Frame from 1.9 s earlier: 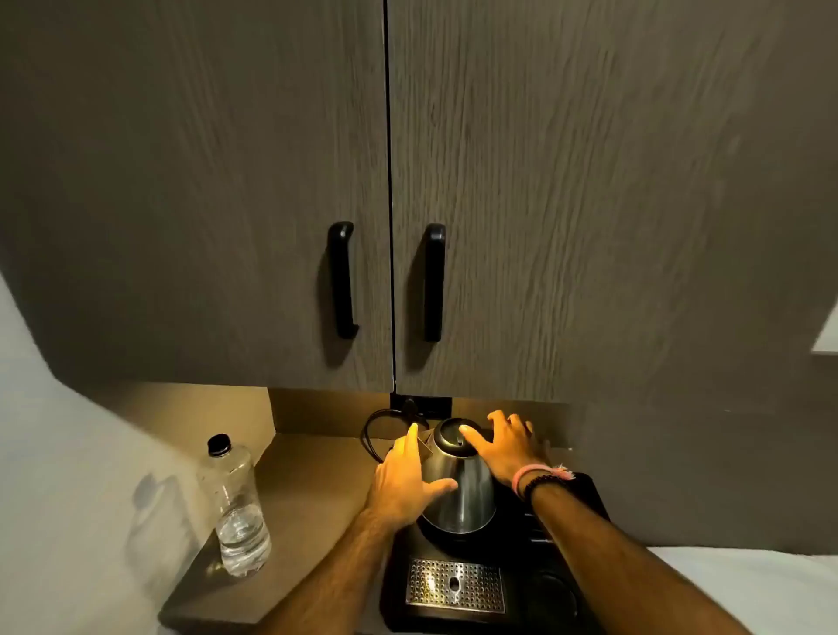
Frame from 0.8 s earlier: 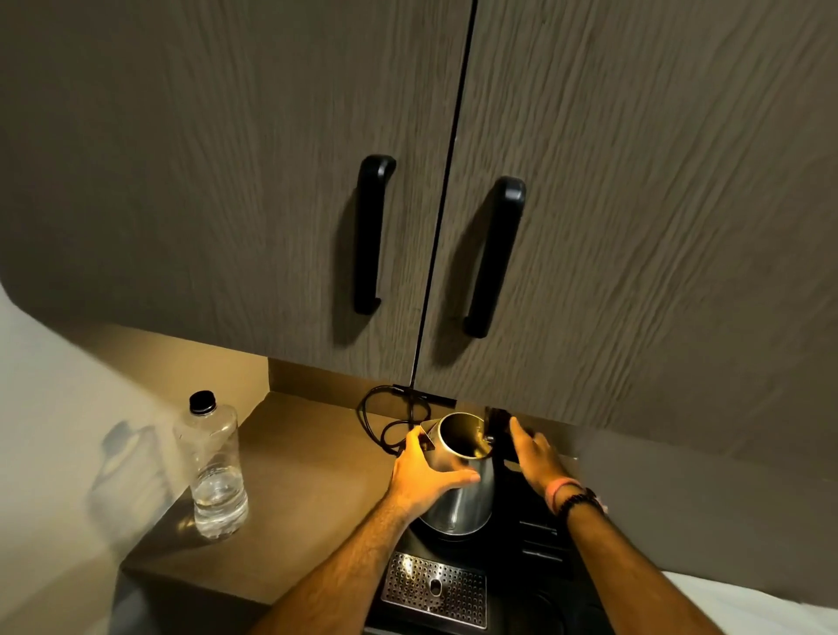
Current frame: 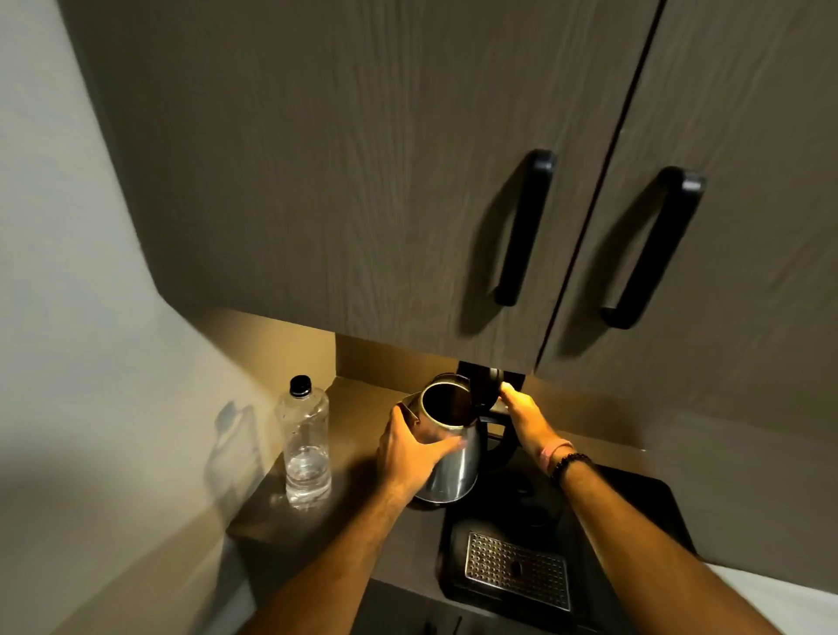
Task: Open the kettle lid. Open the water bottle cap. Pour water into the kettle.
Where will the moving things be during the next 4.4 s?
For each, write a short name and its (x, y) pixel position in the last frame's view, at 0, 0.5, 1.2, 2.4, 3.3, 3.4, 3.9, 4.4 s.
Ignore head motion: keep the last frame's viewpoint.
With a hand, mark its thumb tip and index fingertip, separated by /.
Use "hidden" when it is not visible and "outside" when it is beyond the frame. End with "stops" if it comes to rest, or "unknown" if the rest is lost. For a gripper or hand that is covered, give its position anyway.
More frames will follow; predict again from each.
stainless steel kettle with hinged lid: (446, 445) (383, 472) stops
clear plastic water bottle: (305, 446) (305, 446) (305, 446) (305, 446) (304, 436) (306, 441) (298, 465) (284, 457)
black bottle cap: (300, 385) (300, 385) (294, 384) (326, 527) stops
left hand: (470, 444)/(404, 405) (400, 464)/(338, 438) (304, 388)/(286, 372) (337, 533)/(325, 534) (335, 427)/(291, 386) (340, 431)/(308, 378) (331, 482)/(324, 420) (325, 479)/(322, 421)
right hand: (490, 380)/(470, 392) (414, 414)/(407, 415) (422, 434)/(429, 390) (417, 422)/(438, 393) (414, 419)/(436, 391) stops

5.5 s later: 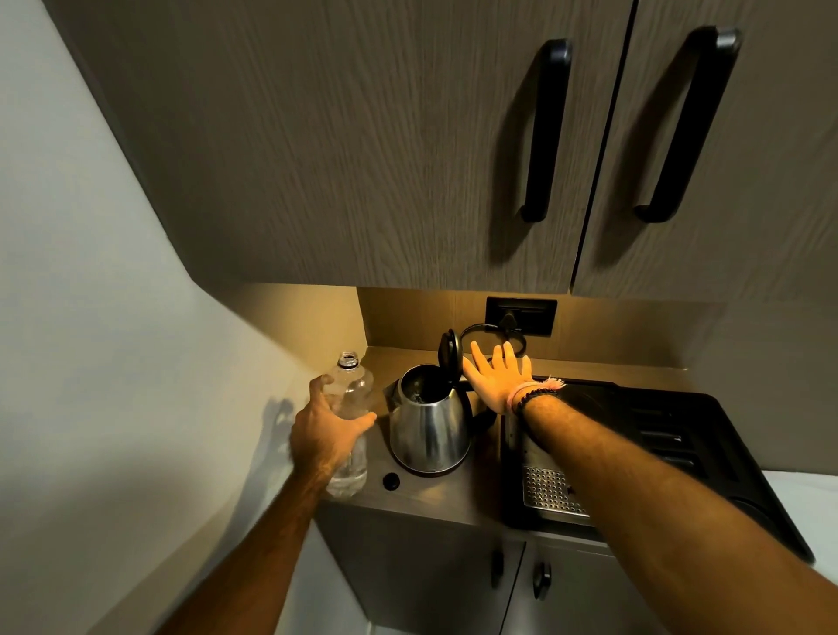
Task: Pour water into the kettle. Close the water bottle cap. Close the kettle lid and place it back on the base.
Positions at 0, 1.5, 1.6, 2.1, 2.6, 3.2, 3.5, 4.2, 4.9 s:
clear plastic water bottle: (346, 426) (352, 409) stops
black bottle cap: (390, 482) (412, 481) (412, 482) (356, 372) (336, 352) stops
left hand: (379, 413)/(331, 381) (426, 485)/(407, 482) (425, 487)/(405, 484) (365, 379)/(354, 362) (354, 345)/(339, 341) (334, 352)/(327, 332) (380, 354)/(377, 335) (441, 408)/(398, 368) (446, 395)/(379, 381)
right hand: (456, 367)/(473, 343) (454, 367)/(472, 344) (453, 368)/(471, 345) (451, 371)/(470, 345) (454, 368)/(471, 346) (447, 365)/(457, 348) (430, 359)/(454, 344) (451, 390)/(462, 363) (470, 394)/(470, 383)

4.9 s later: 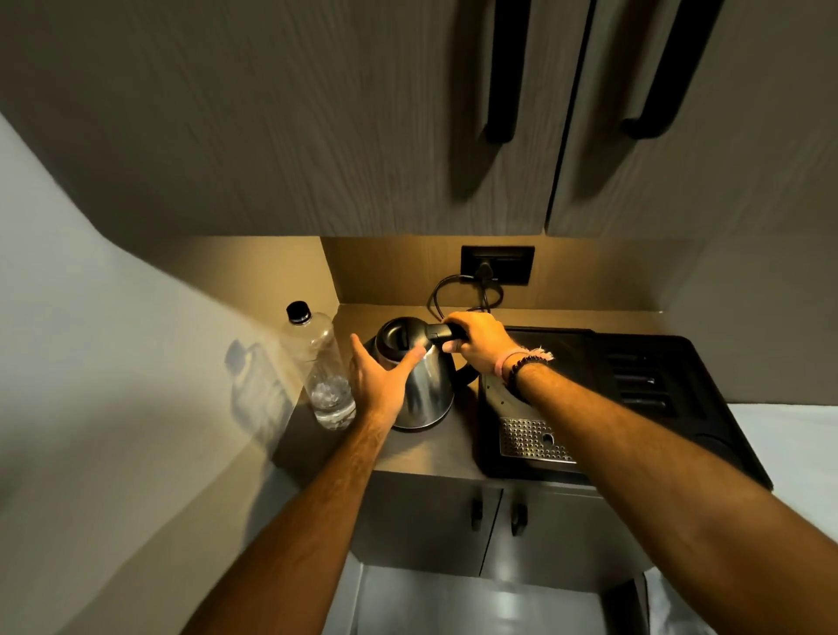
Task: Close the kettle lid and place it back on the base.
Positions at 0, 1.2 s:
stainless steel kettle with hinged lid: (415, 377) (566, 336)
left hand: (423, 346)/(351, 334) (588, 306)/(516, 282)
right hand: (449, 344)/(448, 332) (610, 311)/(608, 289)

